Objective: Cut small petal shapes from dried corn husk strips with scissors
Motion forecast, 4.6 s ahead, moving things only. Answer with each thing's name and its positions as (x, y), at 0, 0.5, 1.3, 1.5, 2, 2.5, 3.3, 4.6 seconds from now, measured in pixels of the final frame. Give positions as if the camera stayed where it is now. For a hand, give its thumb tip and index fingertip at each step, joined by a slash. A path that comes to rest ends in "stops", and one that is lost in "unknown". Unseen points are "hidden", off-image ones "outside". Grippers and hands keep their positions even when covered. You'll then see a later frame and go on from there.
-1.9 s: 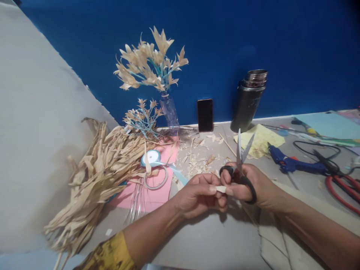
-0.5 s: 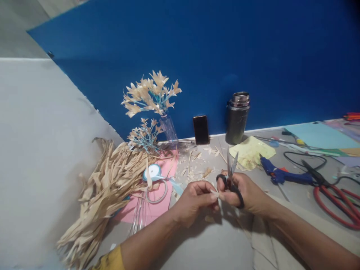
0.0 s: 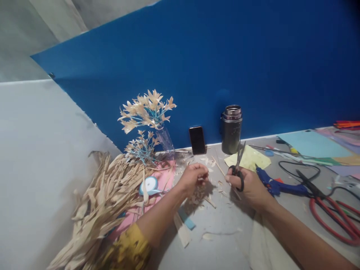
black-handled scissors: (237, 169) (236, 167) (223, 182) (219, 186) (219, 165) (211, 191) (206, 203) (205, 206)
wide corn husk strip: (182, 231) (182, 231) (183, 221) (184, 219) (192, 211) (172, 179) (190, 189) (172, 187)
left hand: (211, 169)/(207, 173) (198, 155)/(198, 157) (174, 217)/(180, 216) (174, 219)/(179, 221) (191, 218)/(189, 214) (178, 184)/(175, 183) (188, 194)/(188, 197) (177, 184)/(174, 187)

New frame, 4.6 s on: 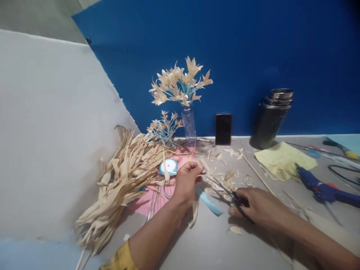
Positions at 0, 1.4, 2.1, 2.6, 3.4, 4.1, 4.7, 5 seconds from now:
black-handled scissors: (232, 196) (231, 197) (230, 201) (248, 177) (240, 194) (248, 183) (249, 183) (246, 181)
wide corn husk strip: (202, 167) (214, 184) (212, 192) hidden hidden hidden hidden hidden
small corn husk piece: hidden hidden hidden (232, 193) (230, 196) (231, 196) (236, 202) (232, 196)
left hand: (205, 166)/(200, 169) (215, 182)/(207, 180) (214, 178)/(212, 181) (225, 193)/(233, 189) (224, 197)/(227, 204) (234, 197)/(228, 196) (232, 197)/(231, 199) (233, 194)/(225, 197)
right hand: (233, 209)/(244, 211) (226, 207)/(239, 213) (232, 212)/(247, 218) (234, 188)/(234, 187) (238, 199)/(242, 200) (233, 197)/(237, 191) (232, 200)/(239, 193) (231, 200)/(232, 190)

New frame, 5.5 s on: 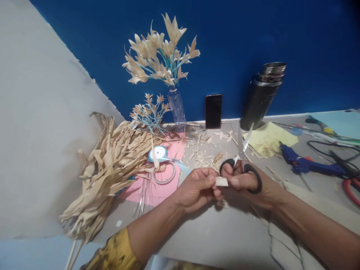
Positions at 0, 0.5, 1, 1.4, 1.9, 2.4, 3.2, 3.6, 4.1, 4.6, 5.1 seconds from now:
black-handled scissors: (241, 160) (238, 160) (238, 161) (236, 164) (239, 162) (241, 163) (235, 165) (239, 155) (221, 173) (216, 181) (228, 162)
small corn husk piece: (222, 181) (225, 188) (224, 185) (222, 177) (220, 177) (221, 178) (220, 179) (211, 167) (204, 165) (209, 171) (214, 172)
left hand: (218, 179)/(213, 183) (223, 184)/(217, 185) (223, 184)/(217, 185) (221, 178)/(216, 180) (220, 179)/(214, 181) (215, 177)/(216, 178) (219, 177)/(215, 181) (208, 168)/(205, 172) (202, 161)/(200, 162) (208, 168)/(207, 170) (212, 168)/(212, 163)
right hand: (227, 180)/(229, 177) (224, 182)/(228, 179) (223, 184)/(227, 179) (217, 182)/(222, 175) (223, 179)/(222, 169) (219, 180)/(225, 173) (218, 183)/(224, 177) (229, 173)/(226, 175) (214, 190)/(218, 186) (213, 200)/(216, 200) (216, 177)/(217, 172)

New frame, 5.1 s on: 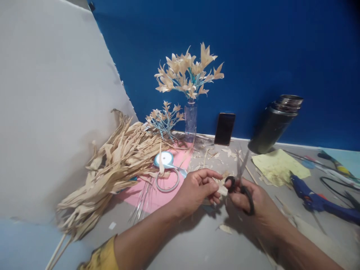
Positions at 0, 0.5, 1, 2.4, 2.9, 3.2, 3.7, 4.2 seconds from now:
black-handled scissors: (238, 182) (245, 185) (223, 199) (224, 200) (236, 184) (248, 182) (230, 190) (219, 197)
small corn husk piece: (223, 190) (226, 193) (207, 175) (206, 175) (217, 181) (225, 192) (216, 176) (211, 174)
left hand: (223, 185)/(222, 180) (223, 189)/(215, 189) (206, 170)/(201, 173) (208, 170)/(201, 173) (216, 178)/(207, 178) (228, 192)/(221, 194) (218, 179)/(212, 182) (214, 176)/(208, 182)
right hand: (225, 196)/(225, 191) (227, 195)/(230, 192) (219, 212)/(218, 219) (218, 214)/(241, 229) (221, 197)/(223, 195) (230, 192)/(231, 188) (223, 193)/(224, 210) (209, 207)/(221, 224)

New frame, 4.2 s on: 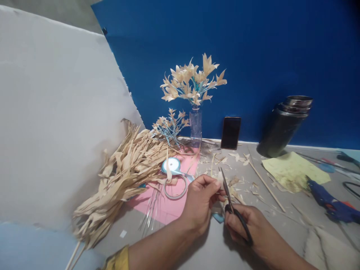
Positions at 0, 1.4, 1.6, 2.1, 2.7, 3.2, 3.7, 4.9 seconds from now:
black-handled scissors: (230, 204) (231, 205) (232, 205) (232, 204) (255, 193) (231, 208) (231, 209) (234, 203)
small corn husk piece: (220, 180) (220, 181) (220, 181) (221, 185) (233, 200) (218, 184) (216, 182) (223, 183)
left hand: (223, 182)/(217, 188) (224, 182)/(218, 188) (223, 182)/(217, 187) (223, 182)/(217, 187) (234, 196)/(228, 198) (217, 180)/(213, 184) (218, 179)/(213, 183) (229, 189)/(221, 189)
right hand: (220, 215)/(233, 233) (223, 217)/(238, 234) (223, 218)/(239, 235) (222, 214)/(238, 232) (236, 204)/(239, 200) (221, 219)/(236, 235) (223, 221)/(240, 238) (225, 210)/(233, 225)

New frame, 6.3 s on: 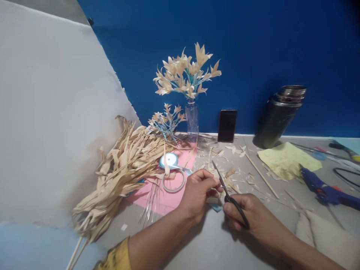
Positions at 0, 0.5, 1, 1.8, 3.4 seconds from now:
black-handled scissors: (228, 196) (227, 196) (246, 177) (260, 177) (303, 151)
small corn husk piece: (217, 180) (218, 183) (226, 185) (235, 190) (241, 149)
left hand: (221, 182)/(214, 184) (219, 185)/(214, 185) (227, 192)/(221, 189) (226, 194)/(226, 192) (248, 151)/(235, 157)
right hand: (219, 205)/(235, 222) (218, 206)/(235, 222) (229, 189)/(232, 191) (240, 187)/(241, 186) (276, 154)/(276, 156)

